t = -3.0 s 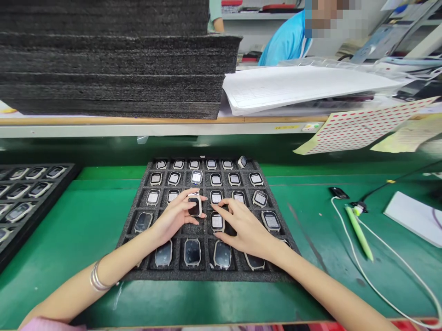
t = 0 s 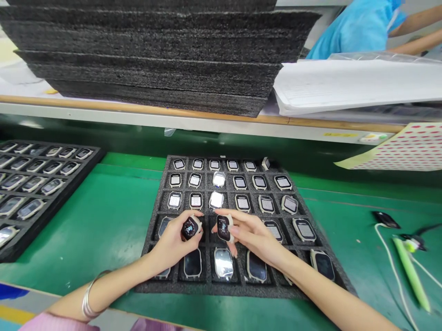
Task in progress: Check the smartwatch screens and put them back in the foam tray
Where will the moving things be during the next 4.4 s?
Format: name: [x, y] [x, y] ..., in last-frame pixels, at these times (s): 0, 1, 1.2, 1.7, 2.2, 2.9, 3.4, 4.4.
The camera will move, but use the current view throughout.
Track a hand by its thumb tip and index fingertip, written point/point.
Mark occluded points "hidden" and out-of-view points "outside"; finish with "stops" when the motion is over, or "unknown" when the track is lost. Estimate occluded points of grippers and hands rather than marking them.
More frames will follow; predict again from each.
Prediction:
left hand: [199, 232]/[203, 214] [195, 229]/[199, 211] [196, 229]/[199, 211] [196, 229]/[199, 209] [198, 228]/[200, 209] [196, 230]/[203, 212] [196, 224]/[198, 207] [202, 231]/[199, 200]
right hand: [229, 227]/[215, 211] [227, 229]/[214, 214] [227, 229]/[213, 213] [227, 230]/[214, 217] [227, 227]/[216, 210] [224, 229]/[215, 210] [220, 242]/[217, 206] [218, 243]/[212, 215]

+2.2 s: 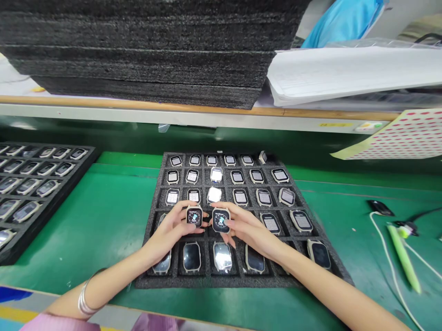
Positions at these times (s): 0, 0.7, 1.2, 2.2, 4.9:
left hand: [196, 222]/[197, 204] [195, 225]/[200, 207] [194, 219]/[195, 202] [201, 226]/[196, 195] unknown
right hand: [224, 221]/[213, 205] [222, 222]/[213, 204] [219, 235]/[214, 201] [217, 236]/[210, 210] unknown

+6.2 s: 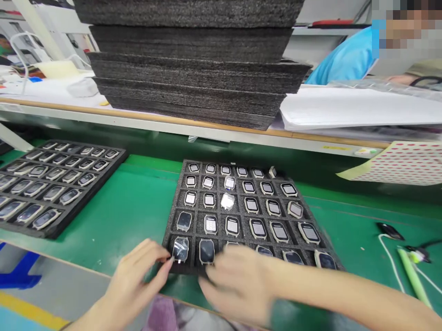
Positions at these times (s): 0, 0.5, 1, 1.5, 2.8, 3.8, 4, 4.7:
silver square smartwatch: [180, 249] [184, 250] [198, 223] [208, 234] [207, 224] [206, 223] [204, 223] [215, 220]
silver square smartwatch: [184, 221] [183, 219] [227, 219] [243, 222] [237, 228] [235, 229] [236, 230] [238, 224]
left hand: [171, 254]/[171, 256] [185, 251]/[183, 242] [204, 217]/[206, 206] [220, 238]/[218, 229] [213, 228]/[215, 218] [212, 227]/[213, 217] [211, 227]/[213, 217] [214, 230]/[218, 208]
right hand: [196, 267]/[196, 261] [176, 226]/[184, 222] [223, 218]/[218, 206] [247, 220]/[233, 205] [241, 227]/[228, 213] [239, 228]/[226, 214] [240, 228]/[227, 213] [243, 221]/[231, 209]

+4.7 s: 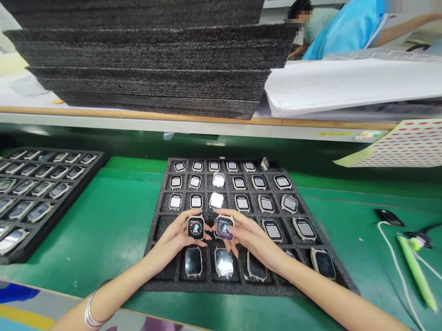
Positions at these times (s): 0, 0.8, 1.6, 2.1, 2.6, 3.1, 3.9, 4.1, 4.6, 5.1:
silver square smartwatch: [195, 227] [195, 230] [160, 239] [142, 245] [138, 239] [142, 238] [190, 222] [193, 226] [190, 232] [190, 232]
silver square smartwatch: [224, 227] [228, 231] [203, 224] [179, 219] [176, 216] stops
silver square smartwatch: [193, 261] [193, 261] [193, 261] [193, 261] [193, 261] [191, 257] [227, 223] [226, 218] [227, 228] [226, 229]
left hand: [195, 238]/[201, 211] [194, 237]/[202, 213] [164, 236]/[170, 218] [144, 246]/[153, 224] [142, 237]/[146, 219] [154, 233]/[146, 225] [201, 224]/[201, 210] [202, 229]/[203, 213] [200, 235]/[200, 220] [199, 236]/[201, 222]
right hand: [227, 227]/[216, 211] [225, 229]/[218, 206] [197, 243]/[184, 217] [169, 230]/[151, 219] [184, 242]/[184, 239] [192, 264]/[193, 244] [224, 223]/[220, 213] [233, 218]/[222, 201] [234, 225]/[218, 211] [233, 228]/[217, 213]

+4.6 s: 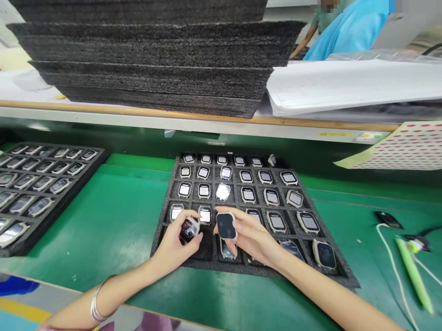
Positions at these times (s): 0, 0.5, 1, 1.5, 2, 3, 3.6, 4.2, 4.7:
silver square smartwatch: [189, 229] [190, 229] [192, 232] [191, 233] [190, 229] [193, 234] [207, 226] [204, 234] [198, 229]
silver square smartwatch: [227, 225] [225, 226] [223, 227] [221, 237] [221, 233] [228, 239] [234, 228] [231, 232] [229, 233]
left hand: [199, 232]/[199, 217] [198, 233]/[200, 220] [201, 238]/[202, 222] [200, 239]/[203, 225] [198, 236]/[201, 221] [206, 237]/[203, 223] [209, 228]/[212, 208] [204, 234]/[210, 215] [200, 232]/[205, 210]
right hand: [233, 223]/[217, 209] [232, 225]/[217, 210] [228, 227]/[215, 210] [224, 241]/[212, 222] [223, 238]/[212, 220] [230, 243]/[215, 223] [237, 230]/[226, 210] [231, 233]/[222, 212] [226, 250]/[221, 218]

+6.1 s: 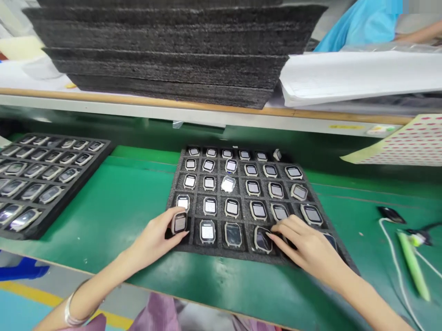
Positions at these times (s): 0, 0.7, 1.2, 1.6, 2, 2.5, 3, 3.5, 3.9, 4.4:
silver square smartwatch: [180, 222] [172, 229] stops
silver square smartwatch: [233, 234] [232, 240] [241, 246] [242, 235] [237, 239] [237, 238] [236, 241] stops
silver square smartwatch: [262, 239] [255, 246] [258, 245] [277, 235] [271, 231] [275, 235] [274, 238] [275, 240] stops
left hand: [185, 231]/[187, 212] [228, 236]/[229, 233] [249, 251]/[248, 253] [250, 225]/[249, 221] [249, 243]/[249, 226] [246, 245]/[244, 222] [243, 249]/[250, 233] stops
right hand: [273, 234]/[270, 234] [255, 249]/[254, 237] [257, 247]/[259, 244] [275, 232]/[269, 224] [280, 233]/[261, 212] [283, 236]/[263, 218] [282, 240]/[262, 223] [279, 241]/[260, 223] stops

